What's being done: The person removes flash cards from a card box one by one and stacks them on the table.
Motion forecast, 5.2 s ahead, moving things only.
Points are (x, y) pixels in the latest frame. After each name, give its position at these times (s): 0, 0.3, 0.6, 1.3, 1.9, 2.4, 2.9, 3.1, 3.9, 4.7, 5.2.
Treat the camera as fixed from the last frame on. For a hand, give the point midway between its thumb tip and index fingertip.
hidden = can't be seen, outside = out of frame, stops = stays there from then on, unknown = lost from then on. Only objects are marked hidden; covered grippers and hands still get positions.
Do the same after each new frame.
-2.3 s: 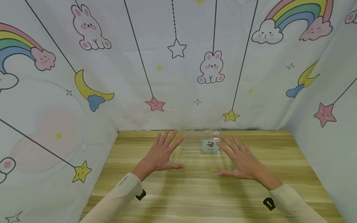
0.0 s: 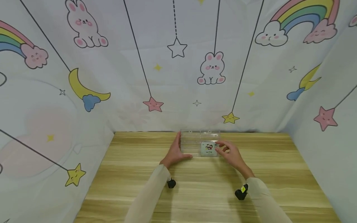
pale green "wife" flash card: (209, 149) (209, 149) (209, 149) (209, 149) (209, 149) (209, 150) (214, 148) (215, 149) (218, 169) (216, 177) (215, 178)
right hand: (212, 145) (212, 145) (213, 145) (213, 146) (213, 147) (210, 149) (213, 143) (214, 144) (216, 163) (213, 173) (212, 175)

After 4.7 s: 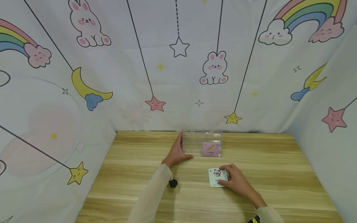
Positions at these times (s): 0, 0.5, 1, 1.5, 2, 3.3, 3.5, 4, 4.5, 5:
pink "ruler" flash card: (211, 149) (211, 149) (211, 149) (211, 149) (211, 149) (211, 151) (211, 150) (215, 149) (217, 156) (218, 167)
right hand: (215, 174) (214, 175) (213, 173) (214, 155) (214, 148) (212, 150) (212, 148) (214, 145) (216, 151) (216, 162)

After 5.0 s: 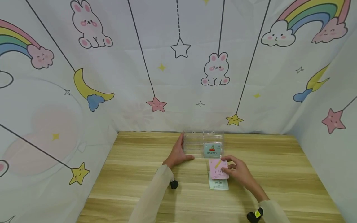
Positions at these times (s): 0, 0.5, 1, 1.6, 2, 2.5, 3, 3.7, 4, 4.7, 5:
pink "ruler" flash card: (219, 168) (220, 177) stops
right hand: (217, 163) (218, 171) (216, 174) (215, 176) (215, 176) (215, 162) (215, 150) (216, 150) (216, 150) (214, 151) (214, 148)

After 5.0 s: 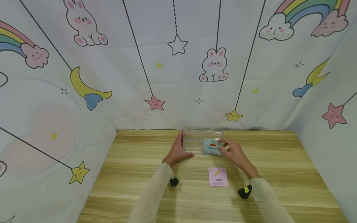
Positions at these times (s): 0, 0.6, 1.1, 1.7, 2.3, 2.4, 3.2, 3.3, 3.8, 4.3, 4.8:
teal "cherry" flash card: (213, 147) (216, 148) (219, 158) (222, 171) (219, 176) stops
right hand: (213, 145) (215, 143) (218, 153) (220, 165) (218, 170) (218, 171) (216, 171) (216, 171) (216, 169) (218, 155) (216, 147)

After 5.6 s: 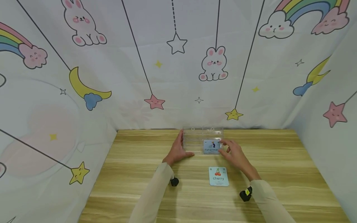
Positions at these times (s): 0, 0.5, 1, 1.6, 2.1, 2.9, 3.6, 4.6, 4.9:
blue "fisherman" flash card: (212, 147) (212, 147) (212, 147) (212, 147) (212, 148) (215, 147) (218, 162) (219, 175) (219, 176)
right hand: (215, 146) (215, 146) (215, 145) (215, 145) (213, 148) (214, 144) (217, 157) (217, 170) (216, 171)

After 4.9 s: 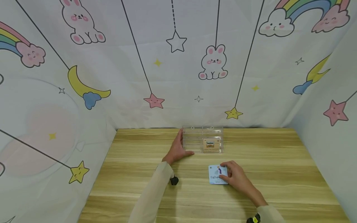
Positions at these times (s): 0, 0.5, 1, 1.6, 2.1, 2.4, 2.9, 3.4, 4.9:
right hand: (216, 170) (215, 170) (216, 169) (216, 153) (215, 145) (214, 143) (215, 144) (215, 144) (213, 141)

